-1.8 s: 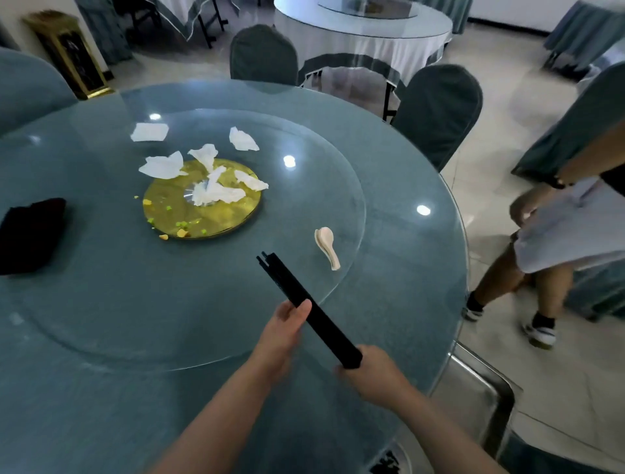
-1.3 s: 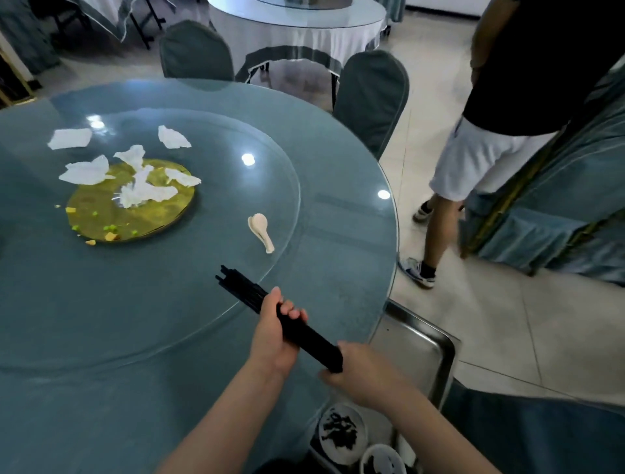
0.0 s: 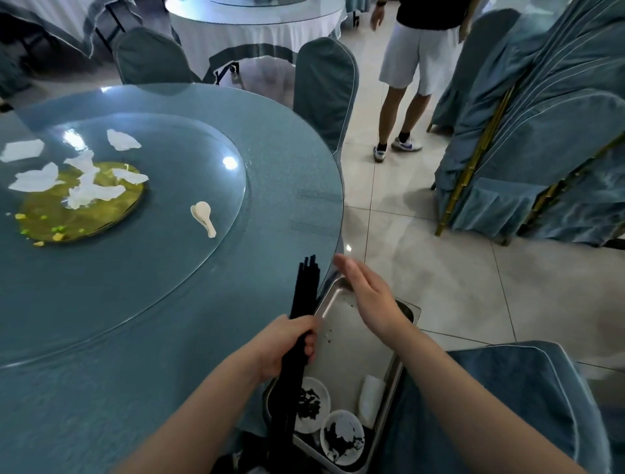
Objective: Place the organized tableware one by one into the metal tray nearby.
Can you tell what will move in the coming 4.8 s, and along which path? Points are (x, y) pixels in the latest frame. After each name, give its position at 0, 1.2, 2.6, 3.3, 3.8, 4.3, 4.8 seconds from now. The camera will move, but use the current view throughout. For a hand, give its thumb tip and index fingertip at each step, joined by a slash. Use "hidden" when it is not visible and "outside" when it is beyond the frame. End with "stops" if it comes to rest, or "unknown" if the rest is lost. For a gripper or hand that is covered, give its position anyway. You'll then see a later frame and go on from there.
bundle of black chopsticks: (295, 357) (292, 383) (326, 333) (322, 326) stops
left hand: (324, 325)/(313, 329) (343, 386)/(337, 386) (314, 361)/(306, 351) (319, 385)/(310, 354) (322, 373)/(321, 348) (299, 359)/(303, 332) (152, 331)/(153, 316)
right hand: (347, 261)/(333, 256) (366, 384)/(371, 379) (324, 352)/(332, 343) (312, 354)/(320, 347) (345, 358)/(354, 341) (344, 349)/(348, 327) (244, 280)/(248, 272)

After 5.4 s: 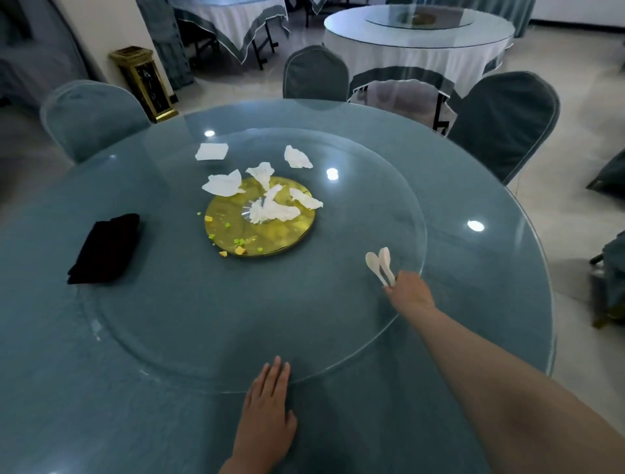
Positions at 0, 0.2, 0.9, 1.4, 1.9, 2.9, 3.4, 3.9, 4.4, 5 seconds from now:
stack of white soup spoons: (381, 266) (379, 269) (365, 273) (365, 313) (437, 406) outside outside outside outside outside
left hand: (291, 435)/(289, 383) (287, 444)/(288, 381) (279, 443)/(278, 380) (308, 377)/(296, 349) (446, 394)/(441, 390) outside outside outside outside outside/(442, 441)
right hand: (385, 286)/(398, 287) (386, 287)/(395, 286) (368, 295)/(377, 294) (374, 337)/(382, 340) (460, 433)/(462, 429) outside outside outside outside (544, 458)/(540, 428)

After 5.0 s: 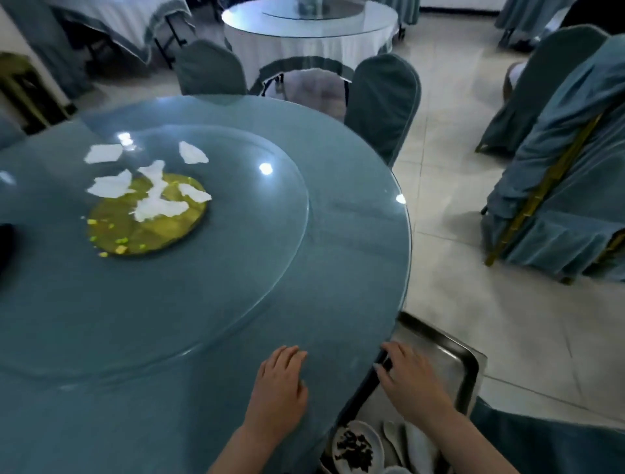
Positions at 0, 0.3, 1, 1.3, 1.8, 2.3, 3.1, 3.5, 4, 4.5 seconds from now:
glass turntable with gold center: (146, 213) (146, 213) (145, 213) (152, 213) (164, 214) stops
crumpled white tissue: (192, 153) (192, 153) (192, 153) (192, 153) (192, 153) (207, 180) hidden hidden hidden hidden
crumpled white tissue: (111, 185) (111, 185) (111, 185) (111, 185) (111, 185) (111, 185) (111, 185) (172, 176) (179, 191) (170, 209)
crumpled white tissue: (152, 172) (152, 172) (152, 172) (152, 172) (152, 172) (152, 172) (176, 208) hidden hidden hidden
small crumpled white tissue: (194, 193) (194, 193) (194, 193) (194, 193) (194, 193) (170, 220) (150, 225) (141, 228) hidden hidden
large crumpled white tissue: (158, 205) (158, 205) (158, 205) (158, 205) (158, 205) (158, 205) (144, 207) (146, 208) (160, 200) (168, 208)
left hand: (302, 402)/(306, 370) (199, 387)/(199, 370) (108, 406)/(93, 367) (64, 387)/(42, 369) (137, 321)/(127, 300) (158, 239)/(166, 218) (140, 220)/(141, 221) (138, 226)/(132, 214) (157, 210)/(148, 177) (159, 209)/(161, 207)
right hand: (374, 360)/(378, 340) (284, 338)/(293, 333) (218, 333)/(218, 301) (201, 342)/(210, 322) (220, 278)/(221, 261) (233, 206)/(230, 193) (202, 215)/(199, 218) (199, 183)/(197, 186) (203, 209)/(197, 204) (189, 227)/(185, 229)

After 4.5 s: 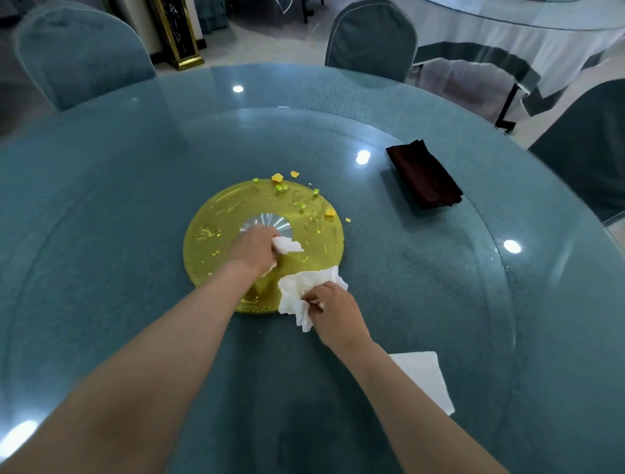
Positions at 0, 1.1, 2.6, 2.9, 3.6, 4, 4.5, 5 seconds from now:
flat folded white napkin: (425, 379) outside outside outside outside outside outside outside
large crumpled white tissue: (284, 245) (164, 429) outside outside outside outside outside outside
left hand: (274, 246)/(276, 242) (155, 451)/(156, 414) outside outside outside outside outside outside
right hand: (313, 302)/(304, 300) outside/(242, 454) outside outside outside outside outside outside

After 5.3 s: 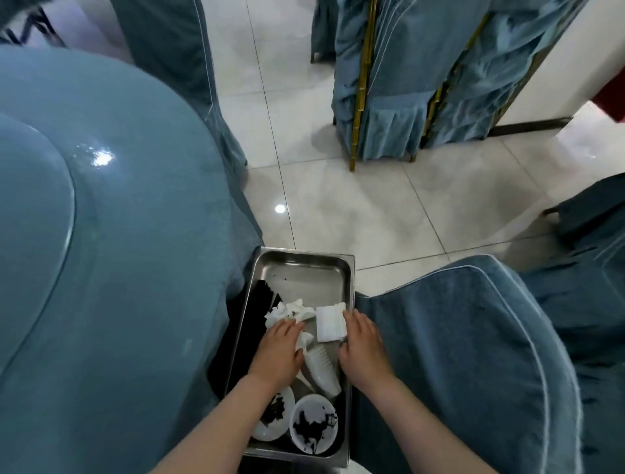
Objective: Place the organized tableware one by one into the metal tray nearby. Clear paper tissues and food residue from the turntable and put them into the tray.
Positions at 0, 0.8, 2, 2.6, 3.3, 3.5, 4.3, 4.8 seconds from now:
left hand: (302, 345)/(302, 317) outside/(40, 442) outside outside outside outside outside outside
right hand: (342, 339)/(347, 307) (154, 384)/(146, 335) outside outside outside outside outside outside

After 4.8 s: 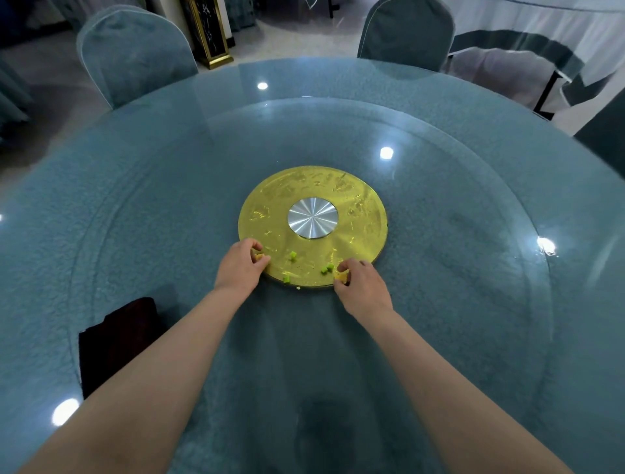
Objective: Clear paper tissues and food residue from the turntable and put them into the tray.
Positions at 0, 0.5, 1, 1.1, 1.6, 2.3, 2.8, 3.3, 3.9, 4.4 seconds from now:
yellow food scrap: (341, 276) (366, 262) hidden hidden hidden hidden hidden hidden hidden hidden
yellow food scrap: (259, 256) (251, 247) hidden hidden hidden hidden hidden hidden (272, 265) hidden
left hand: (268, 255)/(260, 250) (248, 236)/(251, 245) (280, 263)/(278, 266) (287, 275)/(284, 272) (281, 259)/(280, 265) (304, 288)/(300, 285) (301, 286)/(297, 285) (300, 280)/(296, 281) (268, 242)/(271, 248) (299, 250)/(294, 248)
right hand: (336, 276)/(340, 267) (364, 262)/(362, 258) (383, 259)/(376, 260) (369, 259)/(368, 258) (361, 255)/(363, 258) (343, 263)/(337, 259) (336, 261)/(335, 258) (330, 263)/(335, 261) (358, 250)/(350, 240) (319, 270)/(324, 264)

